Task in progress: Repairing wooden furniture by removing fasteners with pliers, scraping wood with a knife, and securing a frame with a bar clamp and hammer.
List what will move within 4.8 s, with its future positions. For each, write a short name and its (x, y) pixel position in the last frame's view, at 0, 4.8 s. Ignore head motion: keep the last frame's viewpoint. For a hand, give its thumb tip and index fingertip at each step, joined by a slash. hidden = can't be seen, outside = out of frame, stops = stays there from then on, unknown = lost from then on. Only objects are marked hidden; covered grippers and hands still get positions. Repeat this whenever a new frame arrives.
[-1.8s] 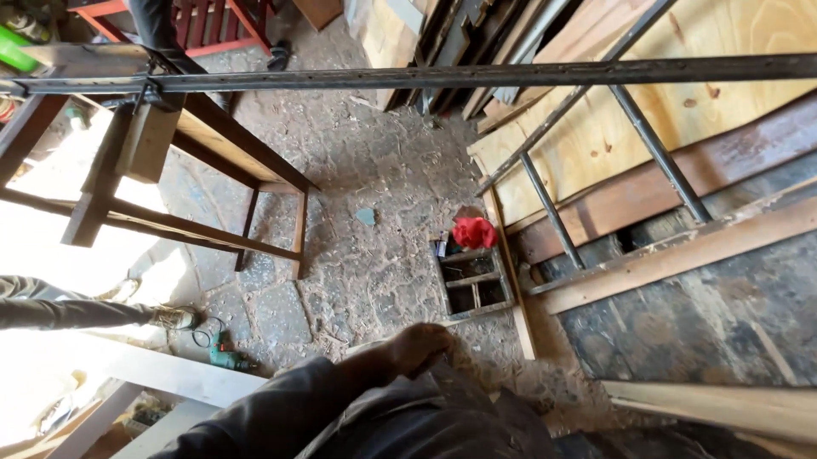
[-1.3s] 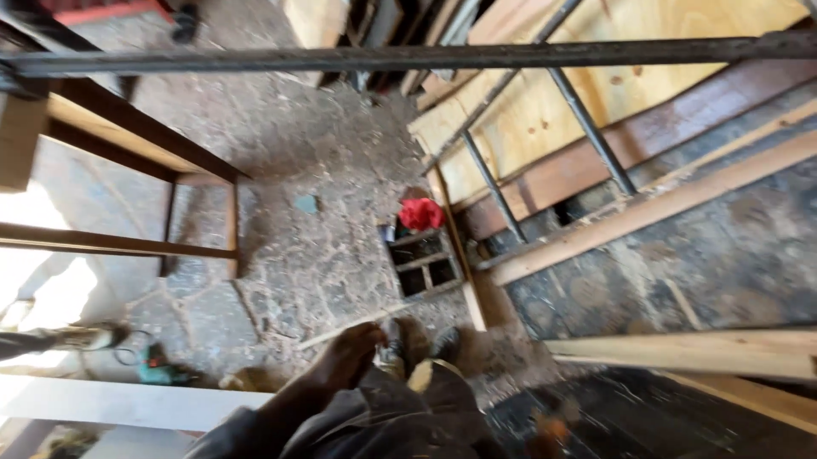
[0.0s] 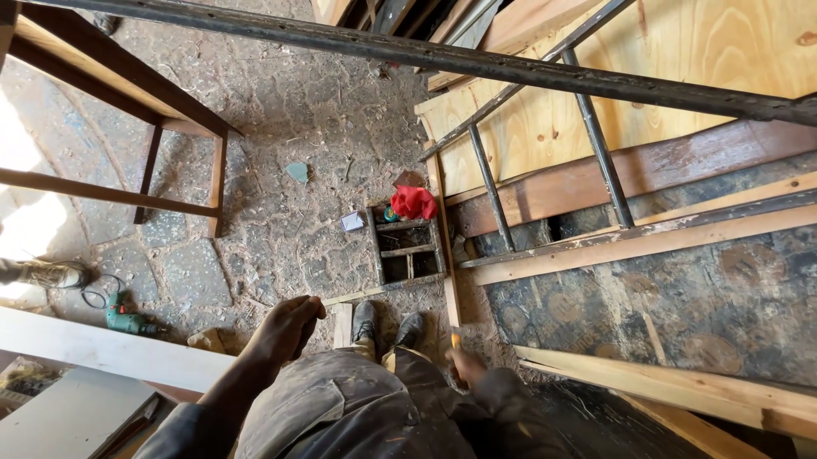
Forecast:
right hand: (448, 354)/(455, 362) outside

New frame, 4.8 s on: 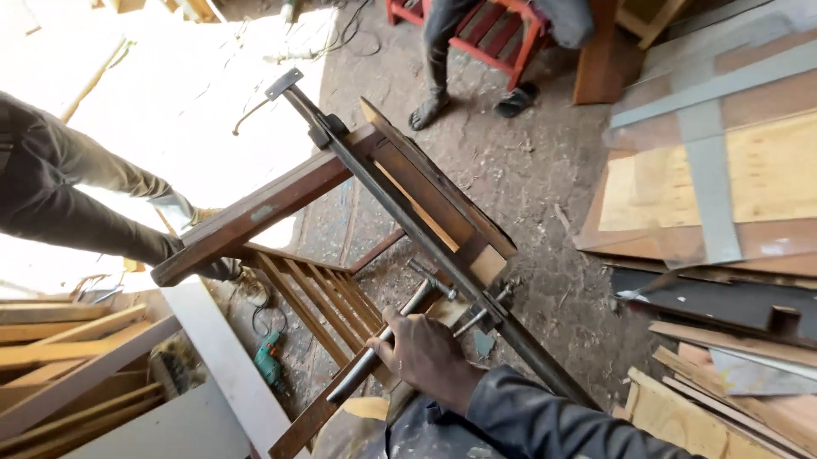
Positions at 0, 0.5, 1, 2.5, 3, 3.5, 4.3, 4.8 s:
metal hammer with bolt head: (389, 331) (403, 314) (380, 324) (415, 268) (397, 243) (425, 220) (458, 204) (452, 188)
right hand: (374, 346)/(387, 321) (382, 330)/(387, 319) (361, 330)/(377, 327) (415, 295)/(411, 275) (403, 263)/(414, 256) (406, 235)/(411, 239) (433, 212)/(438, 218) (429, 195)/(433, 199)

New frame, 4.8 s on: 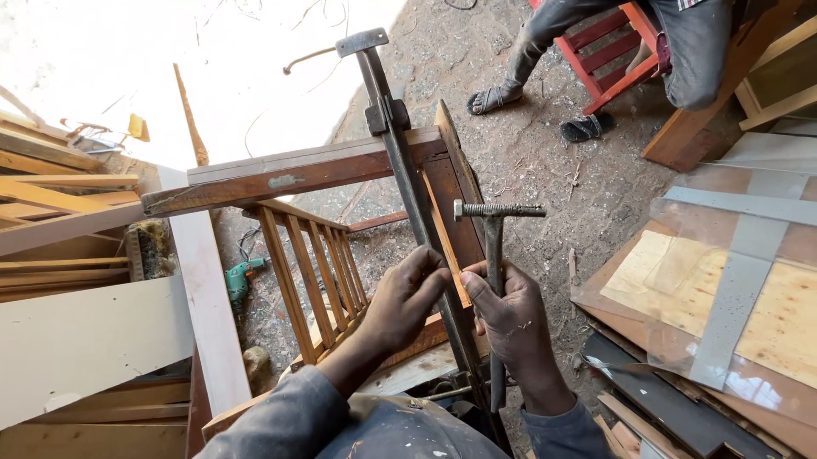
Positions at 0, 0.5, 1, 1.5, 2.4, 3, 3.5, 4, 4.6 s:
metal hammer with bolt head: (494, 278) (488, 234) (524, 286) (501, 285) (456, 193) (445, 187) (443, 193) (443, 186) (458, 171)
left hand: (447, 276)/(447, 284) (444, 221)/(446, 225) (441, 144)/(442, 148) (440, 144)/(443, 144) (433, 143)/(432, 150) (428, 135)/(417, 150) (422, 129)/(419, 148) (390, 117)/(391, 106) (332, 111)/(329, 137)
right hand: (465, 275)/(468, 276) (462, 239)/(461, 232) (507, 304)/(507, 272) (487, 306)/(489, 282) (455, 226)/(443, 223) (441, 224)/(433, 223) (439, 226)/(434, 236) (442, 219)/(434, 227) (441, 218)/(436, 219)

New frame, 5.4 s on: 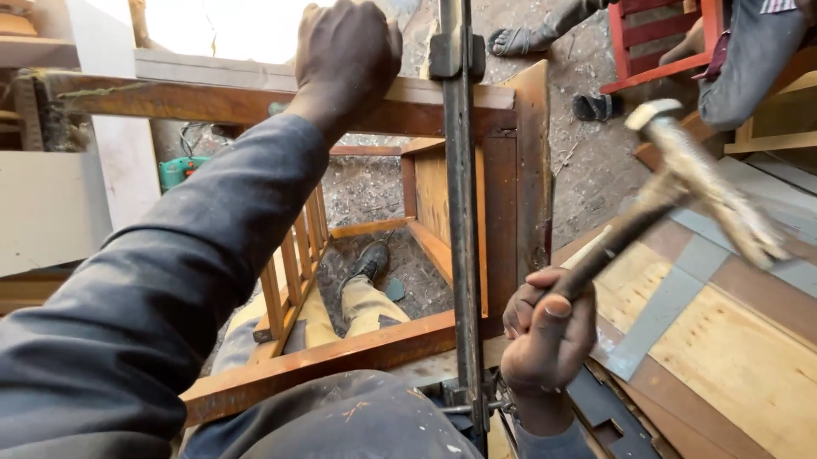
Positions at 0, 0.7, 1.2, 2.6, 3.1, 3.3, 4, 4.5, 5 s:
metal hammer with bolt head: (606, 249) (640, 254) (524, 208) (641, 271) (522, 208) (633, 256) (605, 225) (540, 193) (531, 193)
right hand: (556, 301)/(534, 286) (577, 301)/(548, 297) (511, 245)/(491, 254) (563, 307)/(539, 297) (516, 242)/(491, 261) (571, 298)/(541, 296) (566, 282)/(535, 284) (521, 250)/(491, 272) (513, 237)/(495, 260)

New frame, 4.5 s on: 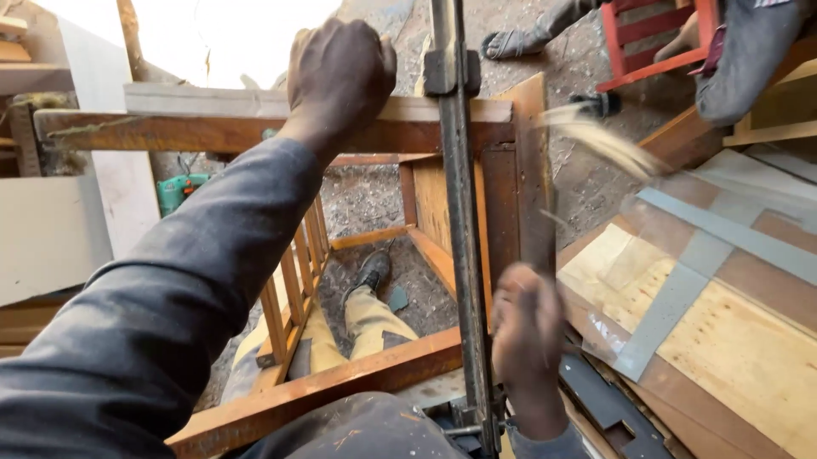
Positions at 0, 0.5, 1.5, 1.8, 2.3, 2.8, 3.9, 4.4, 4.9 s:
metal hammer with bolt head: (543, 217) (533, 217) (525, 221) (520, 221) (591, 236) (550, 357) outside outside outside
left hand: (378, 44)/(374, 86) (383, 42)/(373, 80) (383, 41)/(379, 84) (375, 45)/(374, 83) (382, 41)/(378, 83) (508, 325)/(472, 357) outside outside outside
right hand: (526, 276)/(496, 298) (517, 262)/(499, 286) (518, 256)/(504, 288) (523, 276)/(500, 301) (567, 292)/(536, 308) (545, 432)/(526, 423) unknown

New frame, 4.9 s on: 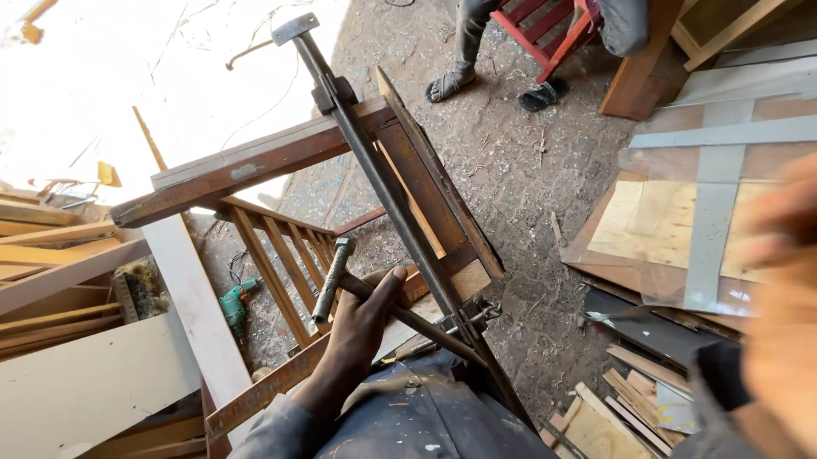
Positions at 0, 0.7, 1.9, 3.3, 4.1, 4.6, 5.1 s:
metal hammer with bolt head: (389, 310) (486, 274) (469, 278) (502, 268) (506, 296) (518, 273) (530, 267)
thin steel nail: hidden (425, 292) (446, 295) hidden (482, 314) hidden hidden
left hand: (403, 271)/(399, 306) (397, 242)/(448, 269) (412, 253)/(450, 262) (443, 290)/(455, 296) (480, 312)/(475, 322) (450, 307)/(445, 311) (423, 311)/(433, 309)

